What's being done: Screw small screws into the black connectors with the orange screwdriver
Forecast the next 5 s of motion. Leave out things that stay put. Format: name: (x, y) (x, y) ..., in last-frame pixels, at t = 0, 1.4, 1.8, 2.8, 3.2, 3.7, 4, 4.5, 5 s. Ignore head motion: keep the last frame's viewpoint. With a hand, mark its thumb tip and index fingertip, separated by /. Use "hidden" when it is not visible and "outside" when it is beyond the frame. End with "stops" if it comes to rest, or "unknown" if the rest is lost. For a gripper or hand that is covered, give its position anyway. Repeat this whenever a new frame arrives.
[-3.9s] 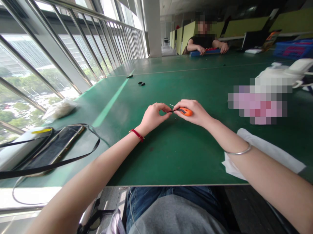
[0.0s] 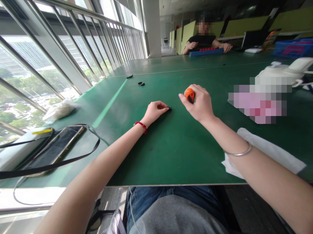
orange and black screwdriver: (189, 96) (190, 99) (190, 99) (190, 102) (190, 100) (187, 96) (187, 97) (190, 102) (188, 99)
right hand: (180, 94)/(184, 99) (184, 93)/(189, 100) (184, 94)/(189, 101) (181, 97)/(185, 98) (182, 98)/(184, 97) (181, 100)/(185, 90) (181, 101)/(184, 89) (180, 99)/(183, 97) (182, 101)/(182, 92)

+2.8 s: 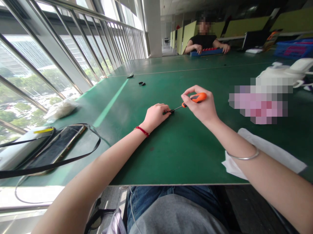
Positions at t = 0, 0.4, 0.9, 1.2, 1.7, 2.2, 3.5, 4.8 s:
right hand: (182, 97)/(186, 98) (183, 97)/(186, 97) (182, 100)/(186, 90) (182, 101)/(185, 89) (181, 99)/(184, 97) (183, 100)/(183, 92) (180, 99)/(183, 99) (180, 100)/(182, 95)

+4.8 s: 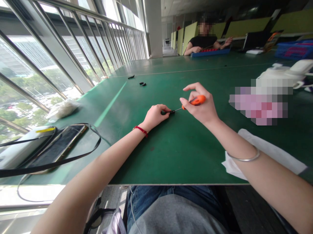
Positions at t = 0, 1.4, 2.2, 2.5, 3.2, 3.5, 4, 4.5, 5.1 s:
right hand: (180, 101)/(183, 95) (182, 98)/(185, 96) (184, 101)/(185, 93) (183, 99)/(185, 96) (182, 99)/(185, 98) (181, 98)/(186, 89) (181, 100)/(183, 95) (182, 101)/(186, 87) (183, 101)/(183, 91)

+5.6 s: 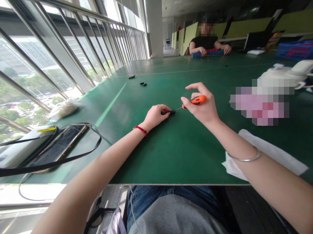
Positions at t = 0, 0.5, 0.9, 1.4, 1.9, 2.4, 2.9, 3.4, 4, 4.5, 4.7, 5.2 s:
orange and black screwdriver: (191, 103) (189, 98) (189, 97) (193, 101) (193, 102) (193, 103) (190, 99) (191, 106) (191, 102) (188, 100) (192, 102) (188, 102)
right hand: (182, 100)/(185, 93) (182, 100)/(184, 91) (183, 99)/(187, 90) (187, 97)/(189, 104) (185, 98)/(190, 107) (185, 99)/(190, 107) (182, 103)/(185, 96) (179, 104)/(181, 102) (181, 102)/(184, 95) (181, 103)/(182, 99) (180, 101)/(185, 94) (181, 103)/(182, 97)

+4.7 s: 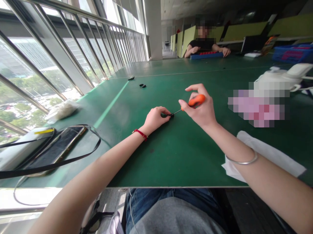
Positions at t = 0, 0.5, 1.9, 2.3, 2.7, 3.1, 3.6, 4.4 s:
right hand: (179, 103)/(184, 96) (180, 104)/(181, 99) (191, 91)/(188, 98) (190, 93)/(189, 93) (186, 98)/(188, 92) (185, 97)/(186, 96) (185, 97)/(186, 95) (183, 99)/(186, 90)

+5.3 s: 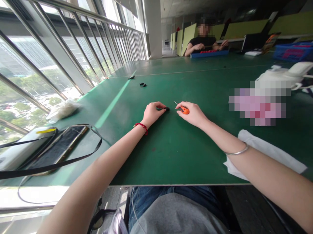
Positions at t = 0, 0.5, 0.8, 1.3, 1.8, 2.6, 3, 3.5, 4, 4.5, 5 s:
orange and black screwdriver: (183, 109) (183, 110) (184, 110) (183, 110) (182, 111) (183, 111) (183, 111) (183, 111) (182, 111) (186, 111) (180, 118)
small black connector: (166, 109) (167, 109) (170, 114) (169, 110) (172, 113) (174, 113) (173, 113) (173, 112) (173, 112) (166, 111) (166, 113)
left hand: (166, 110)/(166, 109) (166, 110)/(167, 109) (169, 117)/(170, 116) (170, 111)/(170, 111) (168, 112)/(168, 114) (165, 115)/(165, 116) (169, 112)/(168, 113) (169, 112)/(170, 114) (172, 113)/(172, 112) (166, 113)/(166, 113) (165, 114)/(166, 114)
right hand: (178, 113)/(176, 111) (179, 114)/(176, 111) (180, 114)/(177, 112) (178, 115)/(174, 112) (176, 114)/(175, 112) (177, 115)/(176, 113) (177, 115)/(176, 113) (176, 114)/(175, 113) (176, 114)/(175, 113) (180, 111)/(177, 112) (176, 118)/(175, 119)

